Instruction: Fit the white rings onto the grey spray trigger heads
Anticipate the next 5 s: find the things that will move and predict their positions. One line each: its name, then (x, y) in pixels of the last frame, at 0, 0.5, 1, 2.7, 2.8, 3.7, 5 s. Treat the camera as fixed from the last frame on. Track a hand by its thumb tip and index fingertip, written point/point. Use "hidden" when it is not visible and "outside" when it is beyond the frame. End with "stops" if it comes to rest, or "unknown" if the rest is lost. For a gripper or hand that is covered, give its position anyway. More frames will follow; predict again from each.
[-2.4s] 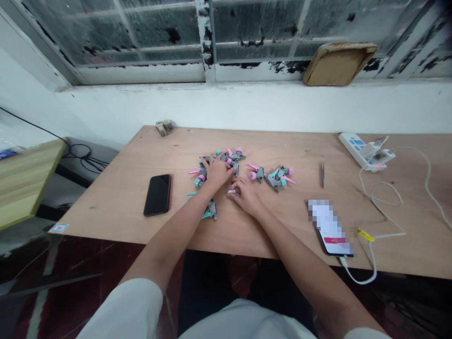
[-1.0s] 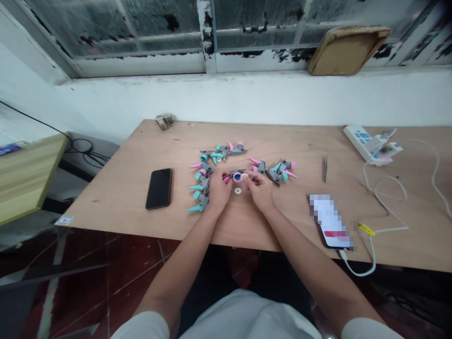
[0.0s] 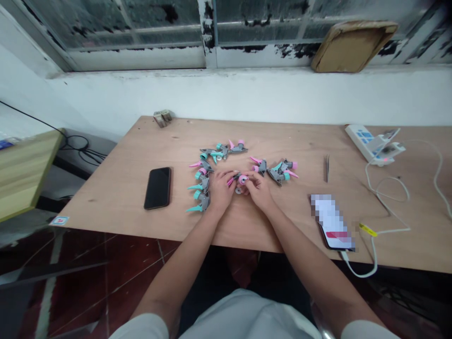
grey spray head with pink trigger: (239, 180) (257, 171) (258, 164) stops
grey spray head with teal trigger: (222, 150) (222, 150) (222, 148) (246, 177) (252, 174) stops
white ring: (243, 179) (258, 171) (259, 165) hidden hidden hidden hidden
left hand: (234, 180)/(239, 172) (236, 177)/(236, 160) (226, 153)/(226, 149) (218, 159)/(231, 156) (236, 166)/(235, 163) (246, 173)/(245, 170) (242, 178)/(243, 176)
right hand: (243, 179)/(241, 176) (256, 170)/(255, 168) (254, 171)/(259, 158) (250, 172)/(248, 167) (253, 169)/(252, 167) (252, 170)/(254, 165) (253, 172)/(256, 164)

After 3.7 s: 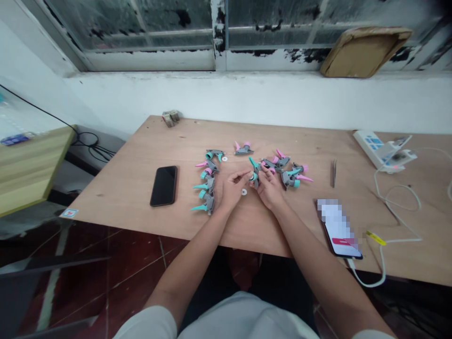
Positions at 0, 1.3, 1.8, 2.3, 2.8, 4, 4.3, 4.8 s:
grey spray head with teal trigger: (255, 173) (256, 174) (258, 174) (264, 175) (263, 175) hidden hidden hidden
grey spray head with teal trigger: (214, 154) (214, 154) (214, 154) (218, 155) (242, 156) (264, 173) (262, 177) (262, 176)
white ring: (225, 158) (225, 158) (225, 158) (225, 158) hidden hidden (254, 173) (255, 178)
left hand: (251, 174)/(251, 171) (247, 179)/(248, 177) (247, 179)/(247, 175) (226, 162)/(225, 155) (246, 160)/(245, 152) (250, 164)/(249, 163) (252, 175)/(253, 171) (252, 176)/(254, 172)
right hand: (258, 172)/(259, 167) (258, 173)/(261, 165) (259, 172)/(264, 165) (263, 173)/(269, 163) (254, 176)/(258, 166) (262, 172)/(270, 161) (259, 172)/(263, 168) (257, 171)/(261, 170)

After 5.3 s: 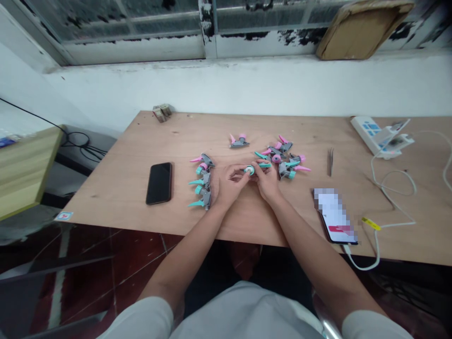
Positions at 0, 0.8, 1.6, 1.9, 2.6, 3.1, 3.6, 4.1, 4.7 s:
grey spray head with pink trigger: (239, 141) (239, 141) (239, 141) (239, 141) (239, 148) (249, 161) stops
white ring: (240, 185) (240, 185) (240, 185) (240, 185) (234, 173) (247, 166) (253, 166) stops
left hand: (249, 173)/(248, 167) (246, 174)/(248, 170) (244, 172)/(245, 167) (244, 187)/(242, 183) (237, 169)/(235, 163) (246, 161)/(247, 164) (252, 167)/(249, 164) (250, 169)/(251, 166) (252, 168)/(251, 161)
right hand: (253, 163)/(258, 162) (253, 165)/(261, 162) (251, 167)/(260, 158) (254, 164)/(266, 150) (244, 151)/(239, 143) (256, 156)/(258, 150) (255, 160)/(254, 155) (259, 158)/(258, 153) (256, 158)/(248, 156)

